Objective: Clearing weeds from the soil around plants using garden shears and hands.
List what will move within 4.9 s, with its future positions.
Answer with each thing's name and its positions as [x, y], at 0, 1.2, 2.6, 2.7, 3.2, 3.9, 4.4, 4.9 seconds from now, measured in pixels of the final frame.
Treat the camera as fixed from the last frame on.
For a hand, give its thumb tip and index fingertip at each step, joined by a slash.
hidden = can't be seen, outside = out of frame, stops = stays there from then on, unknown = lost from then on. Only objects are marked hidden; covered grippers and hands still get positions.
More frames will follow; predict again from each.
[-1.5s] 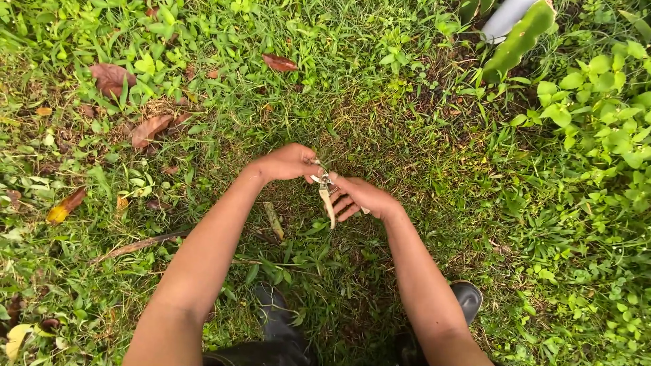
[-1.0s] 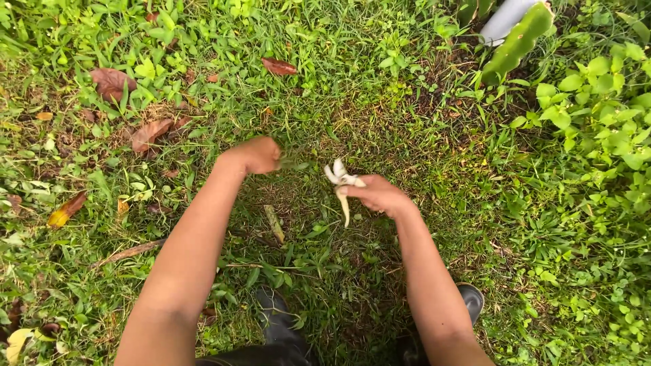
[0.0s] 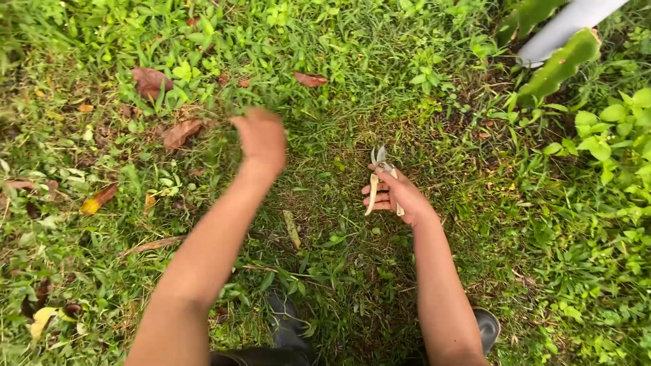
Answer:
pruning shears with cream handles: [382, 177] [355, 169] [347, 158] [345, 158] [352, 169] [347, 149] [346, 154] [346, 158]
left hand: [263, 138]/[255, 121] [317, 139]/[323, 129] [317, 136]/[322, 130] [313, 140]/[321, 132] [317, 138]/[319, 136] [312, 139]/[315, 137] [317, 135]/[317, 131] [316, 137]/[318, 132]
right hand: [377, 169]/[368, 168] [354, 134]/[346, 168] [340, 119]/[344, 158] [340, 118]/[343, 154] [357, 162]/[347, 149] [326, 141]/[338, 154] [329, 127]/[335, 152] [330, 121]/[339, 160]

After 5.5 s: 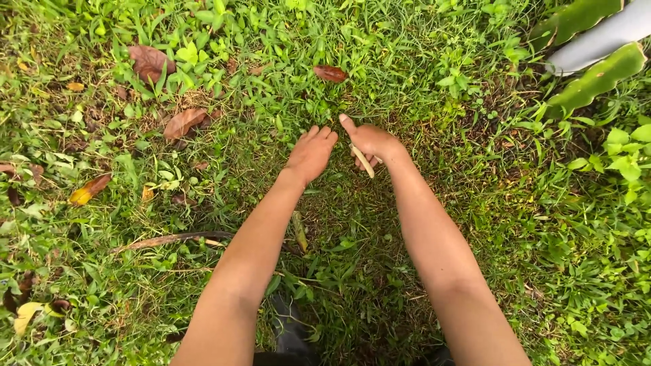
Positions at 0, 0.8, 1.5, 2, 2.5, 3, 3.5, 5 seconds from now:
pruning shears with cream handles: [359, 156] [361, 136] [355, 173] [354, 190] [356, 185] [341, 181] [343, 216] [344, 177]
left hand: [324, 148]/[331, 139] [322, 150]/[330, 143] [321, 150]/[324, 148] [325, 148]/[325, 148] [317, 147]/[315, 146] [312, 152]/[316, 146] [264, 155]/[260, 151] [313, 148]/[316, 143]
right hand: [342, 117]/[355, 156] [348, 105]/[360, 143] [356, 138]/[345, 181] [356, 152]/[348, 196] [364, 149]/[349, 189] [345, 148]/[333, 191] [335, 188]/[341, 227] [345, 145]/[332, 186]

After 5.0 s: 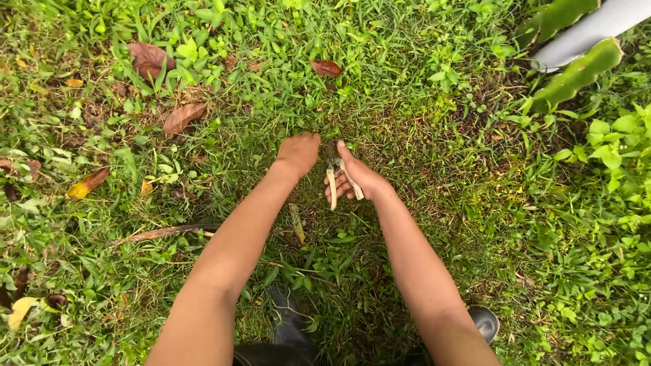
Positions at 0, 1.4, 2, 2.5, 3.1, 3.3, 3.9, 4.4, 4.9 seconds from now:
pruning shears with cream handles: [338, 176] [316, 164] [321, 149] [312, 141] [333, 198] [357, 174] [371, 167] [388, 155] [340, 151]
clump of cut grass and weeds: [308, 132] [286, 127] [280, 123] [276, 122] [258, 141] [176, 171] hidden hidden hidden
left hand: [308, 148]/[311, 143] [280, 148]/[283, 136] [272, 150]/[273, 137] [266, 149]/[266, 139] [284, 180]/[281, 142] [218, 207]/[213, 180] [308, 247]/[327, 225] [260, 235]/[265, 226] [284, 172]/[282, 158]
right hand: [339, 144]/[327, 186] [313, 126]/[309, 162] [316, 113]/[318, 149] [302, 105]/[303, 142] [332, 174]/[335, 209] [358, 147]/[353, 185] [375, 143]/[364, 177] [394, 121]/[381, 149] [331, 147]/[329, 146]

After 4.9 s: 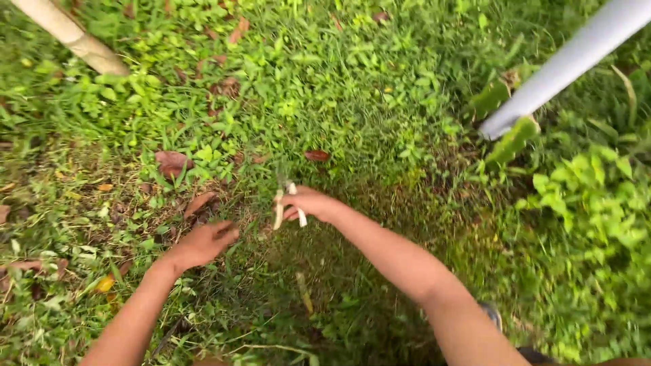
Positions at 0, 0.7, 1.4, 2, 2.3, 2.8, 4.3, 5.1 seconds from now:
pruning shears with cream handles: [285, 200] [266, 164] [397, 144] [376, 158] [355, 154] [352, 164] [341, 151] [349, 150]
left hand: [238, 233]/[234, 222] [268, 151]/[271, 152] [328, 129]/[330, 135] [343, 133]/[339, 120] [323, 123]/[334, 116] [326, 128]/[324, 122] [319, 129]/[318, 127] [319, 135]/[318, 132]
right hand: [276, 199]/[274, 199] [263, 171]/[254, 170] [388, 153]/[377, 160] [394, 143]/[369, 169] [366, 135]/[347, 162] [359, 143]/[350, 175] [343, 124]/[335, 159] [348, 118]/[346, 155]

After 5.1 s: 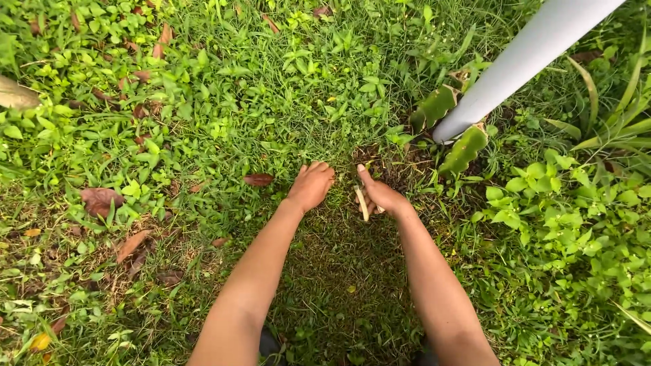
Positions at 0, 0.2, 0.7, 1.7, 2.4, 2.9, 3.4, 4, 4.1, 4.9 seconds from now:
pruning shears with cream handles: [362, 198] [356, 185] [357, 178] [394, 198] [358, 220] [356, 221] [350, 221] [353, 225] [353, 217] [354, 198]
left hand: [332, 183]/[331, 178] [331, 181]/[331, 178] [331, 185]/[330, 185] [364, 202]/[359, 170] [322, 195]/[328, 190] [319, 192]/[327, 185] [317, 188]/[322, 185] stops
right hand: [363, 167]/[359, 203] [355, 153]/[348, 189] [356, 149]/[354, 184] [410, 179]/[381, 205] [363, 194]/[353, 233] [363, 194]/[353, 230] [353, 193]/[347, 226] [357, 193]/[349, 228] [358, 186]/[348, 223] [351, 168]/[348, 199]

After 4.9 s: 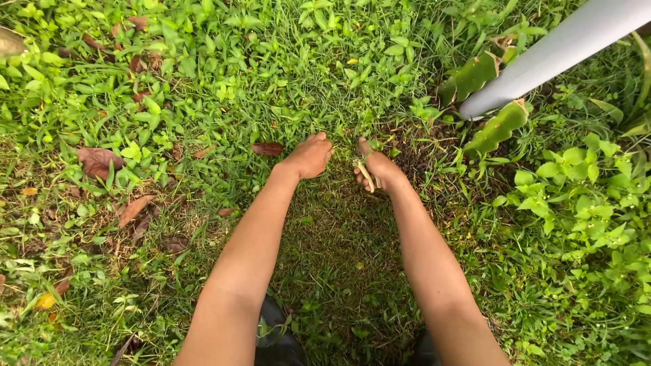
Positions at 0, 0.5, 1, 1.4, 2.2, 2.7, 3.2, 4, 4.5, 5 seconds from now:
pruning shears with cream handles: [363, 171] [359, 163] [375, 167] [361, 165] [407, 177] [387, 155] [391, 156] [382, 148] [387, 144] [357, 178]
left hand: [329, 154]/[326, 153] [328, 154]/[325, 157] [351, 150]/[343, 127] [355, 142]/[351, 149] [375, 135]/[378, 110] [351, 131]/[350, 123] [348, 126]/[355, 116] [351, 126]/[356, 113] [348, 131]/[347, 121] [305, 145]/[311, 135]
right hand: [363, 140]/[356, 171] [369, 129]/[350, 165] [390, 143]/[372, 173] [372, 136]/[354, 163] [425, 161]/[392, 192] [396, 119]/[382, 162] [394, 119]/[391, 161] [383, 100]/[377, 145] [386, 103]/[381, 143] [341, 174]/[373, 199]

